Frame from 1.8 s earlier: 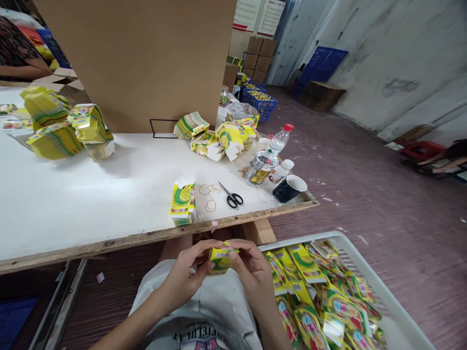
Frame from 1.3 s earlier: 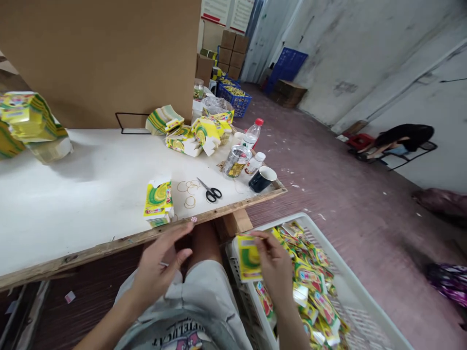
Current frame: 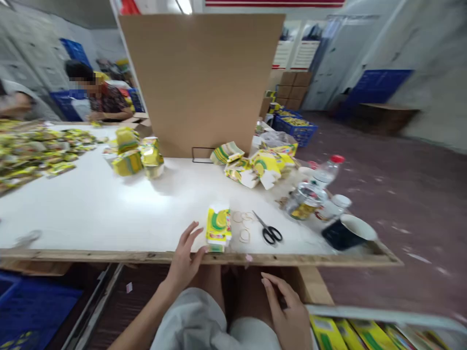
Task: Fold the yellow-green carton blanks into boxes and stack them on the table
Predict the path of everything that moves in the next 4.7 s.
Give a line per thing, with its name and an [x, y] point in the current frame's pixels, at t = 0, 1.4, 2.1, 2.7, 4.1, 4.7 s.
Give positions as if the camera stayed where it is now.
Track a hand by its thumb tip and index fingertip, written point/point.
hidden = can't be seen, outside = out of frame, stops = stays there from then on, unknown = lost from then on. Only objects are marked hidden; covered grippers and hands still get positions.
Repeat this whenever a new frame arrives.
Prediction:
yellow-green carton: [218, 223] [215, 245] [215, 276] [213, 312] [227, 311] [228, 307]
left hand: [203, 245]/[206, 230] [212, 251]/[216, 242] [219, 270]/[226, 266] [215, 286]/[227, 295] [226, 303]/[226, 268] [227, 297]/[228, 267]

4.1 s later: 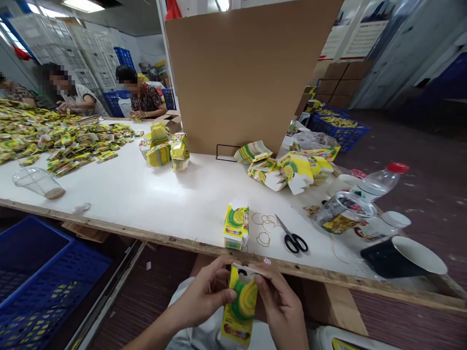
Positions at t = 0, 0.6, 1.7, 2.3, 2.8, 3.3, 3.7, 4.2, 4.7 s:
yellow-green carton: [242, 303] [248, 298] [338, 315] stops
yellow-green carton: [236, 220] [236, 220] [236, 220] [238, 222] [249, 261] [245, 270] [245, 278] [239, 284] [245, 276]
left hand: [241, 295]/[243, 264] [243, 291]/[245, 263] [246, 255]/[250, 238] [229, 244]/[239, 239] [237, 277]/[235, 243] [248, 277]/[252, 263] [245, 276]/[252, 268] [237, 268]/[249, 274] [241, 278]/[235, 243]
right hand: [256, 276]/[249, 267] [247, 279]/[248, 267] unknown

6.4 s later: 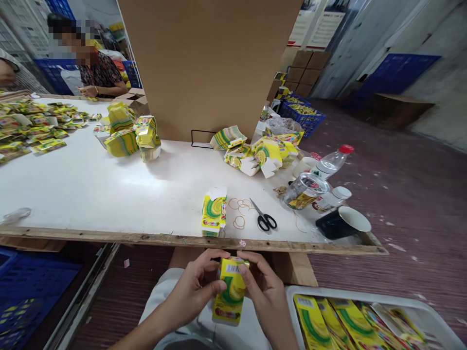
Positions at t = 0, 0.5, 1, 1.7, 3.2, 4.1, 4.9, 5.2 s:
yellow-green carton: [231, 290] [283, 301] [297, 309] [321, 321] stops
yellow-green carton: [214, 210] [214, 210] [215, 210] [227, 248] [225, 273] [229, 287] [229, 283] [229, 287]
left hand: [232, 285]/[232, 261] [241, 272]/[252, 260] [203, 231]/[214, 224] [224, 255]/[226, 239] [223, 258]/[236, 259] [228, 287]/[230, 267] [226, 275]/[232, 251] [229, 276]/[232, 252]
right hand: [242, 267]/[238, 259] [289, 292]/[282, 280] [277, 276]/[271, 269] [230, 264]/[230, 260] [235, 267]/[237, 250] [240, 268]/[236, 273] [237, 266]/[236, 250] [233, 269]/[234, 252]

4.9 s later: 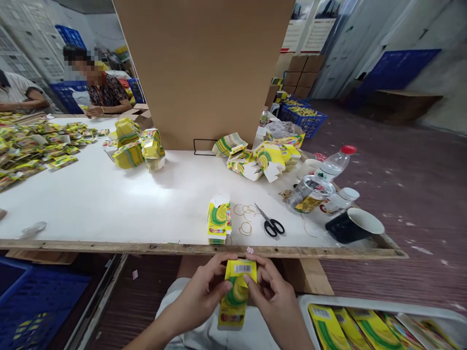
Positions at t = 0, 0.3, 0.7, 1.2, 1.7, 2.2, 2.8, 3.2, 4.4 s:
yellow-green carton: [236, 292] [237, 296] [242, 295] [272, 305] [303, 315] [335, 326] stops
yellow-green carton: [219, 216] [219, 216] [219, 216] [219, 216] [220, 219] [224, 225] [233, 260] [236, 277] [244, 276]
left hand: [233, 283]/[238, 259] [237, 285]/[238, 259] [237, 283]/[237, 258] [242, 269]/[247, 249] [216, 241]/[224, 234] [214, 259]/[227, 248] [230, 266]/[236, 250] [234, 279]/[241, 268] [240, 279]/[236, 245]

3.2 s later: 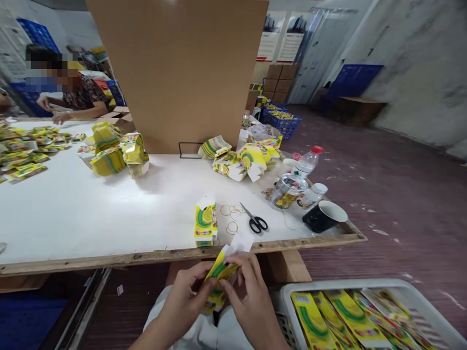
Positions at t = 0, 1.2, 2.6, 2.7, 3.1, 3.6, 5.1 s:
yellow-green carton: [223, 275] [230, 274] [230, 289] [231, 288] [231, 290] [238, 290] [319, 323]
left hand: [220, 278]/[227, 266] [226, 277]/[222, 245] [232, 289]/[231, 262] [231, 290]/[232, 260] [231, 290]/[231, 259] [233, 287]/[236, 264] [203, 241]/[209, 236]
right hand: [231, 276]/[225, 261] [243, 274]/[243, 252] unknown

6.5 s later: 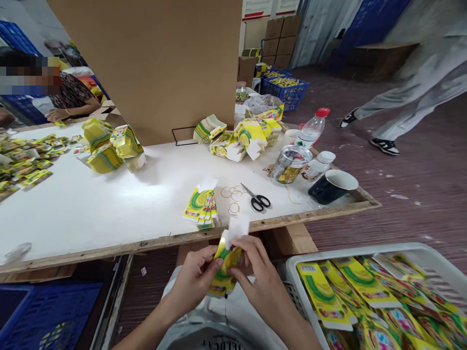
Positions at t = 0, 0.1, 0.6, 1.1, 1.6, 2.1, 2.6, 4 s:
yellow-green carton: [228, 259] [229, 272] [226, 260] [229, 281] [230, 266] [242, 279] [314, 292] [314, 292]
yellow-green carton: [197, 203] [197, 203] [197, 203] [197, 203] [197, 203] [197, 203] [193, 201] [231, 280]
left hand: [227, 259]/[235, 258] [228, 268]/[237, 271] [226, 251]/[233, 247] [225, 280]/[226, 248] [226, 267]/[231, 244] [244, 282]/[244, 250] [187, 208]/[186, 202] [226, 269]/[226, 250]
right hand: [239, 265]/[230, 245] [238, 266]/[231, 256] [233, 257]/[231, 255] [240, 256]/[234, 263] [244, 253]/[237, 244] [250, 256]/[243, 247] unknown

